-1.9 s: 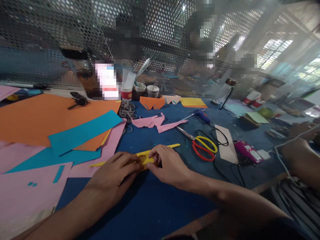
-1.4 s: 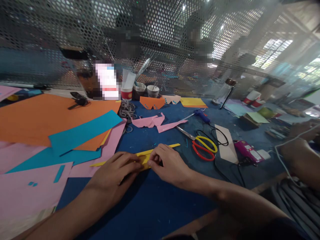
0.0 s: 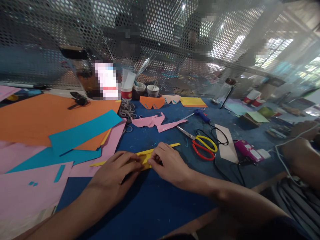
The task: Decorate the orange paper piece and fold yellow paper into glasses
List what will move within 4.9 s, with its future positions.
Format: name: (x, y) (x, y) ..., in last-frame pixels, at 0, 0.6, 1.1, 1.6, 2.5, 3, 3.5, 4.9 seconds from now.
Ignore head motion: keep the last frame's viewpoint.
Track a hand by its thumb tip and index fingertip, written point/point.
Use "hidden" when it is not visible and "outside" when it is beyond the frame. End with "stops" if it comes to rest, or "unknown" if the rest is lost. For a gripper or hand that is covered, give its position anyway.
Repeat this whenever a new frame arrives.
left hand: (138, 168)/(144, 167) (138, 168)/(144, 167) (137, 168)/(144, 167) (139, 166)/(140, 159) stops
right hand: (150, 159)/(154, 161) (149, 162)/(152, 159) (149, 163)/(152, 160) (148, 163)/(152, 159) (148, 164)/(151, 160) (150, 164)/(152, 160) (152, 165)/(151, 159) (148, 167)/(150, 158)

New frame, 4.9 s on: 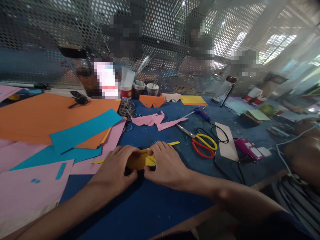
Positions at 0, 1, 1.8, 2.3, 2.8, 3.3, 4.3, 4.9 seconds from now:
folded yellow paper: (140, 160) (143, 158) (143, 162) (143, 159) (137, 149) (132, 157) (140, 152) (136, 146)
left hand: (132, 168)/(139, 156) (129, 166)/(138, 155) (133, 155)/(137, 156) (132, 156)/(135, 159) (122, 143)/(129, 144) (119, 147)/(125, 149) (131, 148)/(136, 144) (130, 145)/(125, 144)
right hand: (148, 165)/(150, 156) (160, 146)/(155, 146) (152, 153)/(154, 152) (151, 153)/(151, 151) (168, 133)/(162, 138) (158, 140)/(154, 140) (184, 117)/(180, 117) (146, 151)/(151, 148)

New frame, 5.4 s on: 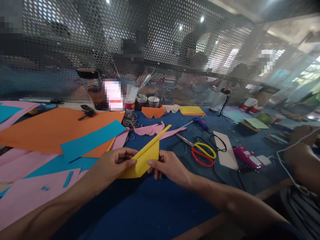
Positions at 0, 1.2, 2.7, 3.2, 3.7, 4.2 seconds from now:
folded yellow paper: (140, 161) (141, 162) (149, 168) (147, 170) (139, 158) (136, 156)
left hand: (140, 159)/(138, 156) (142, 165)/(136, 165) (150, 171)/(140, 166) (148, 170)/(138, 159) (141, 162)/(135, 155) (138, 162)/(134, 155)
right hand: (147, 161)/(149, 163) (147, 160)/(150, 163) (145, 161)/(146, 163) (142, 164)/(144, 165) (198, 147)/(199, 146) (201, 152)/(200, 148)

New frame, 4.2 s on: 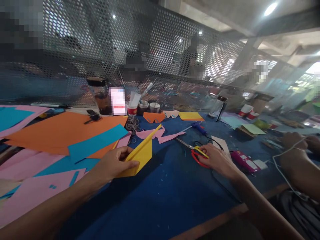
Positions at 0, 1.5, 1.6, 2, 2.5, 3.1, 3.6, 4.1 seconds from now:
folded yellow paper: (138, 157) (125, 145) (126, 145) (127, 147) (127, 147) (139, 166) (143, 171) (143, 172)
red and yellow scissors: (194, 150) (157, 167) (157, 167) (157, 168) (177, 161) (186, 159) stops
left hand: (140, 163)/(136, 157) (130, 149)/(125, 145) (131, 150)/(125, 145) (131, 150)/(126, 146) (131, 150)/(126, 145) (142, 160)/(140, 164) (144, 167)/(142, 169) (141, 166)/(137, 172)
right hand: (199, 155)/(199, 152) (161, 180)/(165, 179) unknown

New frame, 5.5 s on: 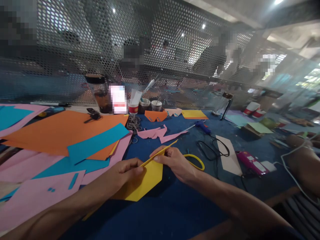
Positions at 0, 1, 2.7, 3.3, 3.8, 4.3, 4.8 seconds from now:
folded yellow paper: (143, 180) (141, 180) (142, 176) (143, 180) (143, 182) (139, 168) (142, 166)
left hand: (146, 166)/(140, 175) (146, 168)/(138, 174) (146, 168)/(147, 168) (146, 173)/(144, 174) (146, 177)/(143, 175) (146, 160)/(137, 161) (147, 166)/(136, 165)

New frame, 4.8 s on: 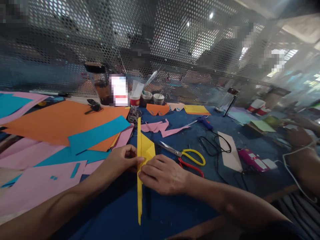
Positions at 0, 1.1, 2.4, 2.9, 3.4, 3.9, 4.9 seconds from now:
left hand: (148, 159)/(137, 158) (136, 173)/(139, 175) (138, 176)/(140, 178) (139, 174)/(136, 178) (138, 175)/(134, 178) (138, 172)/(133, 176) (136, 173)/(134, 176)
right hand: (144, 177)/(142, 176) (147, 183)/(144, 182) (144, 180)/(144, 180) (146, 173)/(145, 176) (145, 176)/(147, 176) (145, 174)/(148, 175) (149, 168)/(148, 168)

